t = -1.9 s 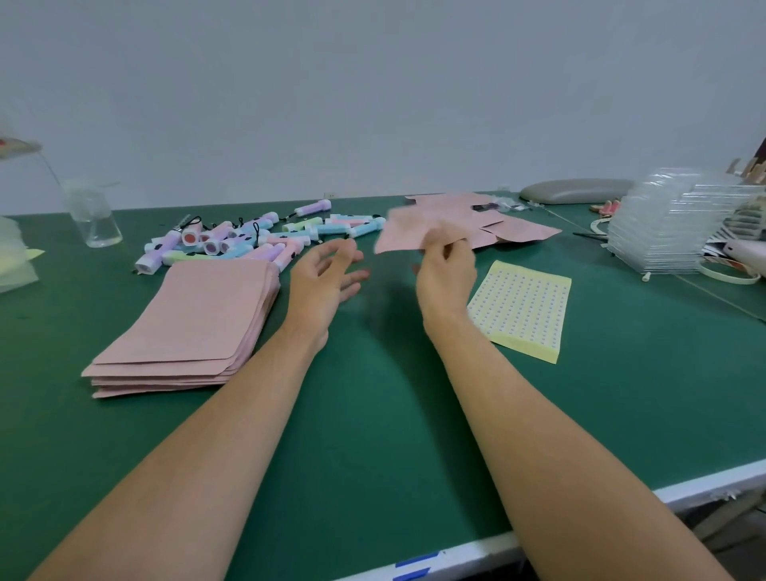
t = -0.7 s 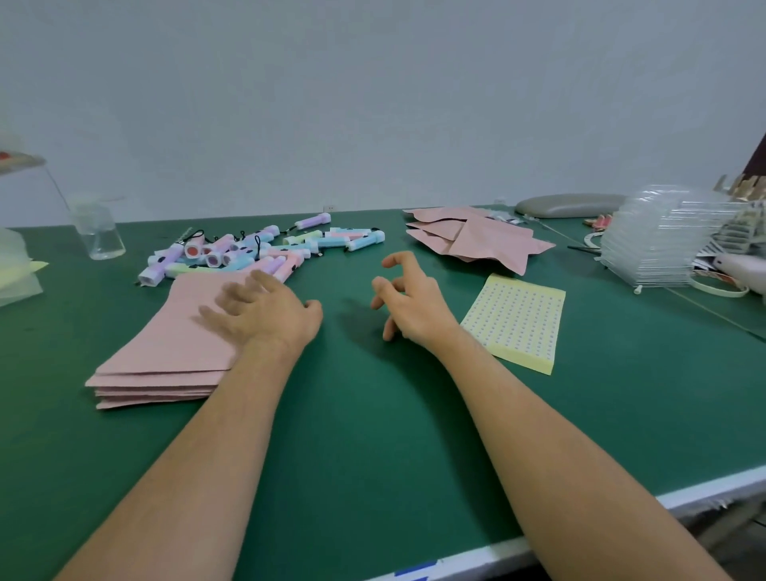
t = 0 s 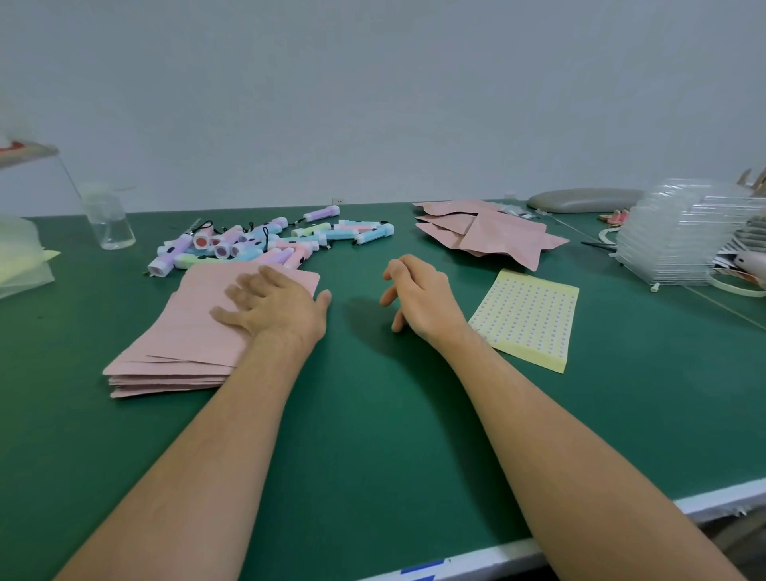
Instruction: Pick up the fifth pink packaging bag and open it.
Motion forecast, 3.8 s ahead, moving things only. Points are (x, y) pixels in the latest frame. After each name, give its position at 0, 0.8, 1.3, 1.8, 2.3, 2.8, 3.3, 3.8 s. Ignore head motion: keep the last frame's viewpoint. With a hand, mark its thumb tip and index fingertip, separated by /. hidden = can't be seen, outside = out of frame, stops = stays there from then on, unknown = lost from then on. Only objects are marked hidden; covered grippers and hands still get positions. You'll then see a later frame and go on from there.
pink packaging bag: (230, 311) (371, 261) (376, 260) (394, 256) (388, 257) (377, 249) (395, 259) (385, 255)
left hand: (322, 293)/(255, 273) (373, 300)/(420, 260) (389, 272)/(398, 256) (393, 259)/(402, 273) (363, 261)/(375, 273) (350, 267)/(352, 243) (378, 284)/(383, 257) (357, 284)/(356, 264)
right hand: (398, 265)/(388, 284) (431, 244)/(420, 260) (421, 261)/(414, 281) (392, 263)/(391, 278) (386, 264)/(396, 281) (411, 273)/(427, 298) (397, 275)/(411, 300) (387, 272)/(404, 302)

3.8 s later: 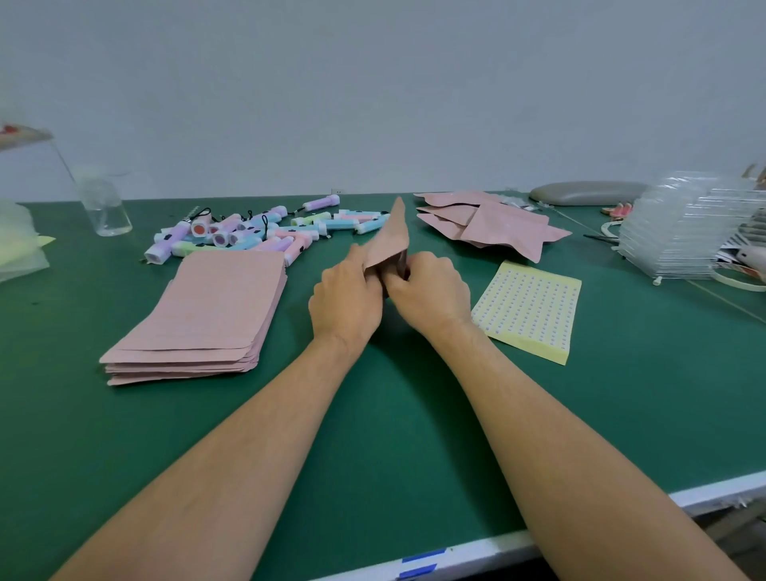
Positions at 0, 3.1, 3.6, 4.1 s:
pink packaging bag: (388, 243) (452, 243) (389, 280) (338, 266)
left hand: (358, 273)/(357, 253) (441, 298)/(441, 236) (414, 250)/(409, 268) (352, 242)/(350, 250)

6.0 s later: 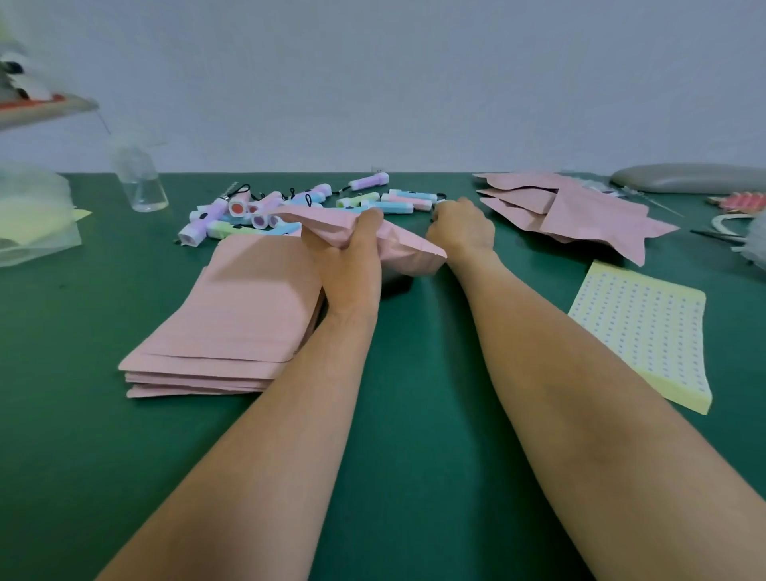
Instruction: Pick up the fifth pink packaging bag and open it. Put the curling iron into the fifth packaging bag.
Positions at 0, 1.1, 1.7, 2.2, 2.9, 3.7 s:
pink packaging bag: (365, 238) (381, 245) (383, 249) (375, 244) (367, 243) (358, 243)
light blue mini curling iron: hidden (539, 248) (500, 273) (486, 276) (493, 265) (473, 205)
left hand: (375, 216)/(331, 213) (371, 215)/(391, 218) (375, 216)/(396, 226) (372, 214)/(397, 218) (360, 214)/(383, 212) (352, 216)/(379, 213)
right hand: (443, 226)/(442, 222) (531, 214)/(538, 194) (502, 245)/(481, 255) (469, 258)/(465, 251) (473, 234)/(489, 260) (473, 189)/(475, 187)

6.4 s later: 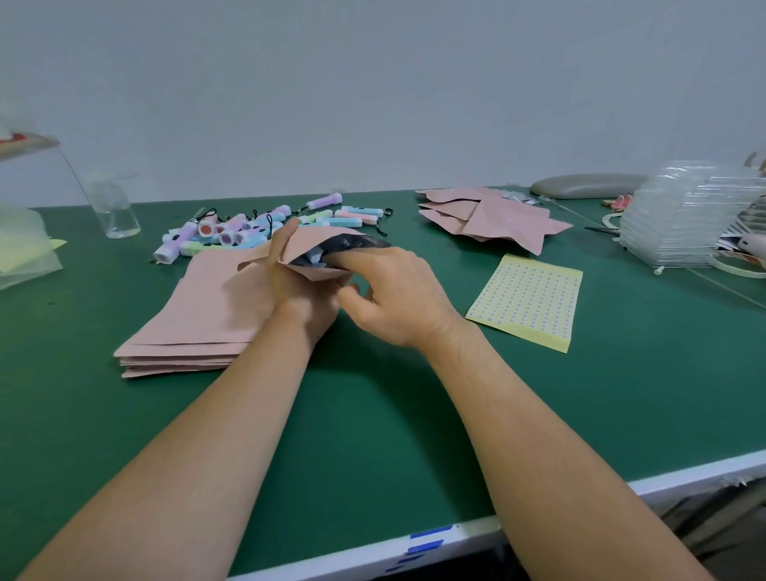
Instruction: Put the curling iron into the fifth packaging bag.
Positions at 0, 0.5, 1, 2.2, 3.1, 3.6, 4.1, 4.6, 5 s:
pink packaging bag: hidden hidden (335, 246) (400, 209) (416, 257) (358, 230) (359, 226) (368, 231) (381, 244)
right hand: (346, 283)/(323, 262) (344, 289)/(329, 268) (412, 237)/(397, 220) (496, 207)/(475, 209) (499, 220)/(492, 213) (410, 269)/(407, 277) (400, 272)/(399, 277) (397, 269)/(402, 289) (402, 254)/(402, 278)

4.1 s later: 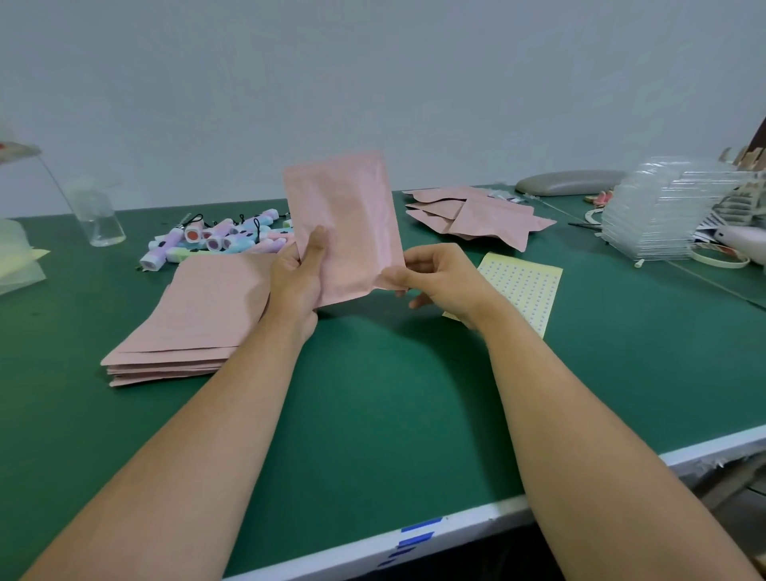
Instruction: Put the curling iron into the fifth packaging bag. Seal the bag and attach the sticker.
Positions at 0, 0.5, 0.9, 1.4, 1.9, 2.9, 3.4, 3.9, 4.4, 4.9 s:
pink packaging bag: (345, 228) (354, 233) (367, 246) (391, 284) (379, 305) (378, 322) (373, 312) (361, 314) (367, 310) (380, 319)
yellow sticker sheet: (521, 291) (521, 291) (521, 291) (521, 291) (521, 291) (521, 291) (496, 298) (470, 292) (461, 283) (412, 268)
left hand: (324, 227)/(334, 233) (336, 229)/(347, 238) (372, 258)/(362, 251) (387, 264)/(383, 274) (354, 246)/(363, 251) (381, 258)/(348, 230) (355, 251)/(320, 231) (347, 260)/(290, 240) (351, 266)/(305, 240) (390, 265)/(392, 270)
right hand: (387, 272)/(387, 277) (384, 269)/(390, 289) (388, 255)/(389, 278) (433, 226)/(446, 259) (420, 243)/(422, 266) (382, 264)/(391, 247) (496, 255)/(498, 268) (429, 337)/(433, 279) (436, 307)/(458, 272) (413, 273)/(422, 284)

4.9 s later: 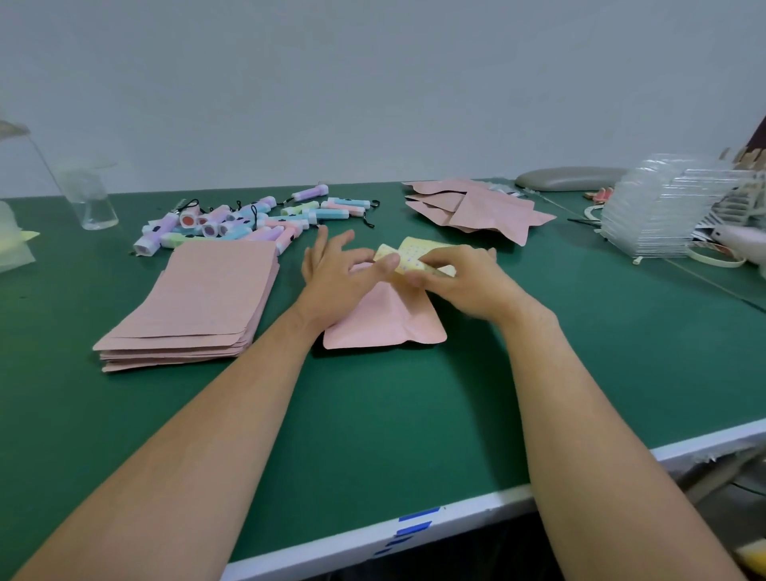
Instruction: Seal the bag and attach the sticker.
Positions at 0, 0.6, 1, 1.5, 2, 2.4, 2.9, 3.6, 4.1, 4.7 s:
pink packaging bag: (383, 311) (383, 311) (383, 311) (383, 311) (383, 311) (383, 311) (383, 311) (380, 305) (368, 302) (387, 247)
yellow sticker sheet: (415, 256) (398, 248) (393, 249) (396, 246) (373, 243) (382, 244) (388, 228) (474, 257) (502, 267) (502, 267)
small round sticker: hidden hidden hidden hidden (377, 294) (377, 295) hidden hidden hidden (373, 249)
left hand: (390, 255)/(391, 260) (374, 249)/(388, 262) (376, 250)/(393, 263) (380, 254)/(394, 261) (361, 239)/(357, 269) (368, 243)/(368, 270) (358, 226)/(374, 232) (370, 266)/(338, 272) (369, 270)/(340, 274) (340, 222)/(347, 242)
right hand: (412, 264)/(421, 275) (383, 264)/(392, 241) (389, 259)/(391, 255) (394, 257)/(395, 264) (380, 287)/(376, 296) (377, 290)/(386, 290) (442, 236)/(419, 275) (519, 273)/(534, 261) (443, 244)/(454, 266) (423, 219)/(417, 231)

